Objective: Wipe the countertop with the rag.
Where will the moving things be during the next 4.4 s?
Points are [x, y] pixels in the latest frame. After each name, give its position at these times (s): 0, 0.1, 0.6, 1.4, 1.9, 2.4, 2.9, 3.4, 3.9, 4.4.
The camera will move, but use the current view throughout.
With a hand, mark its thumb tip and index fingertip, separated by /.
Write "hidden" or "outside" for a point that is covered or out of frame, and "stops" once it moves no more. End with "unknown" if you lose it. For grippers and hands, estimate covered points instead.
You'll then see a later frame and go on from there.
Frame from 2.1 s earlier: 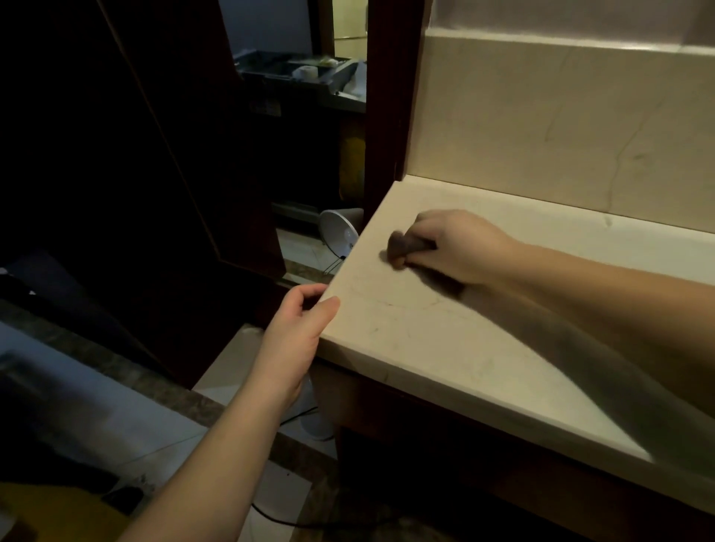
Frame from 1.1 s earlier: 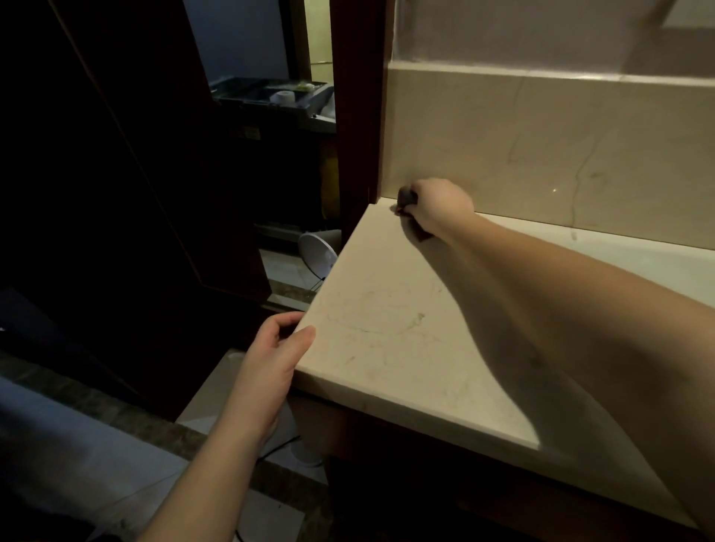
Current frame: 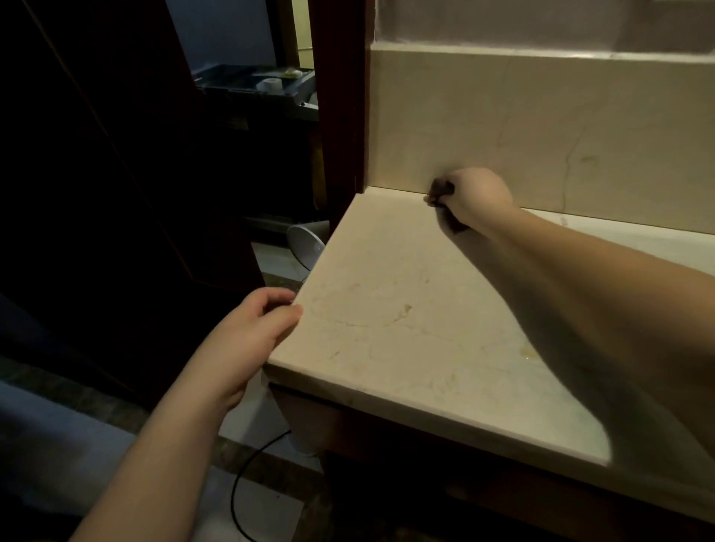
dark brown rag: [440, 191] [426, 199] [423, 241] [416, 257] [396, 348] [407, 366] [385, 367] [402, 373] [416, 361] [418, 251]
left hand: [298, 300]/[300, 289] [309, 291]/[303, 281] [309, 295]/[302, 282] [309, 295]/[303, 285] [309, 294]/[300, 282] [310, 295]/[299, 282] [309, 295]/[300, 282] [310, 294]/[298, 279] [311, 294]/[298, 281] [372, 287]/[356, 271]
right hand: [440, 199]/[440, 197] [425, 207]/[431, 207] [427, 245]/[433, 242] [409, 268]/[422, 259] [392, 365]/[396, 348] [400, 378]/[399, 368] [376, 384]/[377, 365] [396, 387]/[398, 372] [416, 369]/[417, 359] [416, 260]/[425, 250]

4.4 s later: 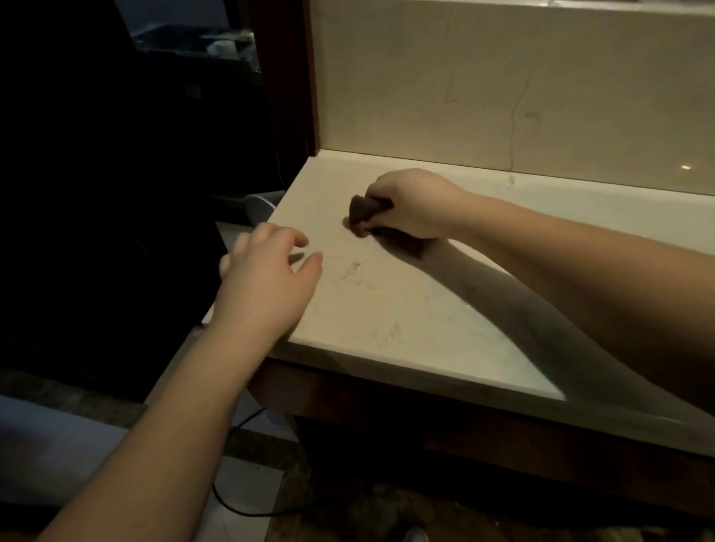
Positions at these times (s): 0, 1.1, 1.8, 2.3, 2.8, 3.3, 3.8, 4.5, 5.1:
dark brown rag: [366, 210] [381, 189] [478, 164] [455, 170] [438, 184] [418, 196] [427, 194] [461, 285] [414, 301]
left hand: [316, 244]/[302, 231] [331, 259]/[320, 251] stops
right hand: [364, 219]/[373, 209] [380, 196]/[392, 195] [480, 166]/[487, 165] [452, 181]/[467, 181] [433, 193]/[448, 189] [415, 204]/[426, 196] [421, 205]/[434, 196] [452, 291]/[457, 283] [406, 306]/[419, 301]

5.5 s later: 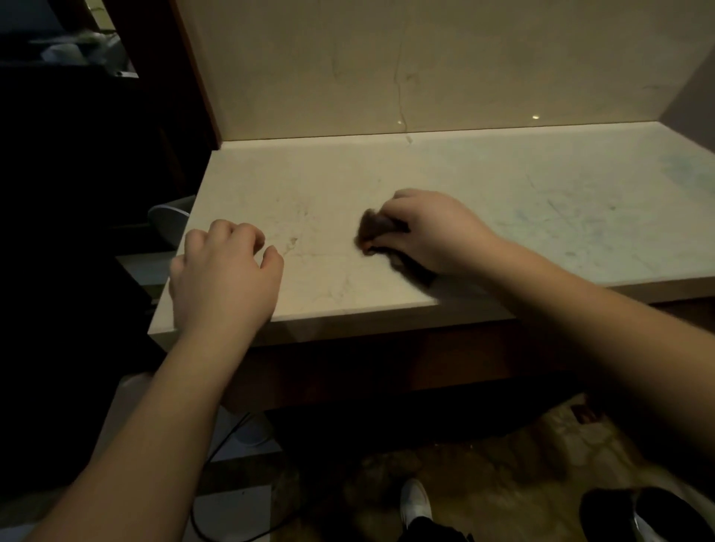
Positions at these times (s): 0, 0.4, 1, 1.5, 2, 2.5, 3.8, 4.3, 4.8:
dark brown rag: [378, 227] [403, 229] [352, 273] [405, 224] [407, 164] [398, 141] [397, 138] [423, 151] [416, 206]
left hand: [265, 242]/[255, 235] [264, 242]/[255, 233] [267, 241]/[255, 232] [318, 216]/[313, 214] [381, 225]/[350, 216] [384, 225]/[353, 224] stops
right hand: [370, 232]/[380, 224] [396, 236]/[397, 228] [349, 282]/[353, 272] [403, 229]/[399, 221] [407, 170]/[412, 168] [396, 150]/[405, 148] [395, 147]/[402, 145] [420, 159]/[428, 156] [414, 210]/[416, 203]

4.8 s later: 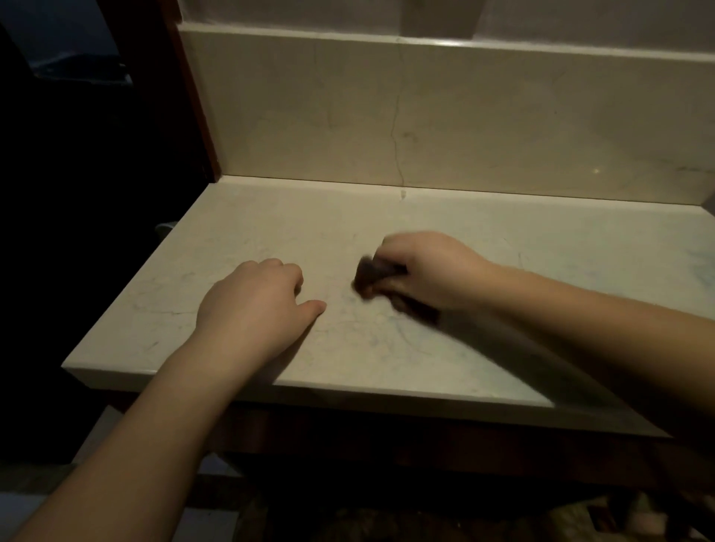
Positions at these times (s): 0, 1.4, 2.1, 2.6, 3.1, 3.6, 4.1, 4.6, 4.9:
dark brown rag: [377, 272] [481, 343] [464, 257] [450, 247] [438, 207] [413, 187] [504, 188] [458, 218] [464, 190]
left hand: [328, 288]/[300, 284] [323, 288]/[300, 282] [348, 294]/[330, 277] [365, 298]/[352, 282] [377, 297]/[352, 286] [379, 295]/[352, 295] [379, 293]/[351, 296] [379, 290]/[353, 296] [379, 290]/[356, 288]
right hand: [372, 276]/[379, 267] [478, 347]/[477, 344] [451, 264]/[464, 262] [440, 256]/[455, 252] [433, 215]/[442, 213] [410, 192]/[417, 190] [499, 193]/[503, 193] [454, 226]/[465, 223] [453, 201]/[465, 200]

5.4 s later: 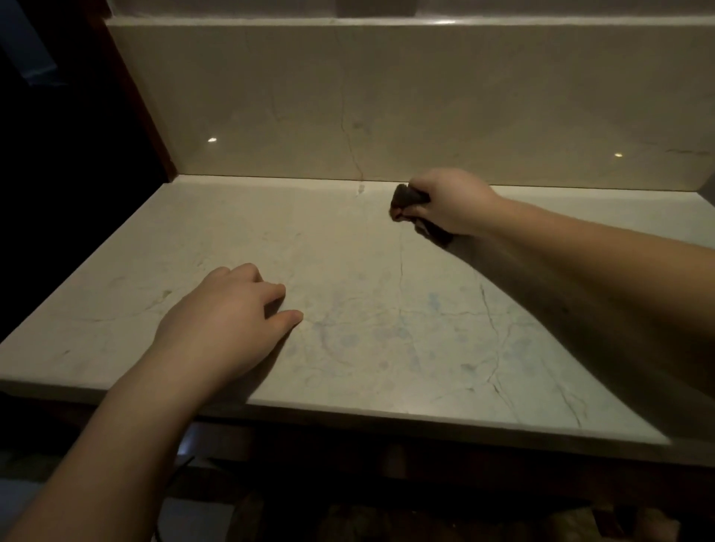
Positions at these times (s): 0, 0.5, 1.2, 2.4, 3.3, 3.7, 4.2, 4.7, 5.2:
dark brown rag: [409, 199] [389, 231] [363, 246] [403, 389] [447, 294] [452, 224] [439, 198] [437, 188] [491, 188]
left hand: [302, 297]/[285, 287] [297, 302]/[283, 295] [250, 333]/[272, 304] [278, 298]/[279, 292] [380, 322]/[360, 299] [381, 321]/[360, 299] [382, 320]/[362, 297] [384, 316]/[364, 289] [383, 318]/[362, 298]
right hand: [407, 205]/[416, 201] [384, 239]/[395, 234] [359, 257]/[369, 255] [395, 398]/[397, 386] [438, 304]/[439, 295] [447, 235]/[457, 233] [433, 206]/[439, 206] [437, 184]/[439, 184] [490, 189]/[501, 189]

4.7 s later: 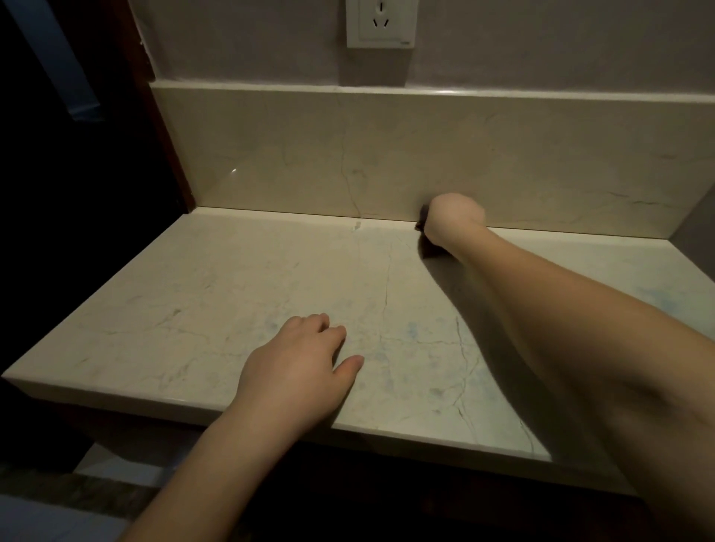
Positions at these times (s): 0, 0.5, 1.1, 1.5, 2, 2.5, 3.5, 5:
dark brown rag: [426, 227] [475, 229] [478, 230] [456, 261] [448, 292] [443, 340] [442, 379] [490, 433]
left hand: [364, 341]/[350, 316] [363, 343]/[348, 324] [364, 344]/[347, 328] [365, 341]/[348, 326] [363, 342]/[346, 330] [364, 344]/[345, 333] [363, 345]/[341, 344] [363, 341]/[342, 340]
right hand: [426, 223]/[428, 223] [474, 229]/[484, 230] [474, 234]/[478, 234] [452, 266]/[459, 264] [444, 298]/[449, 295] [436, 344]/[436, 338] [432, 388]/[438, 379] [485, 440]/[478, 429]

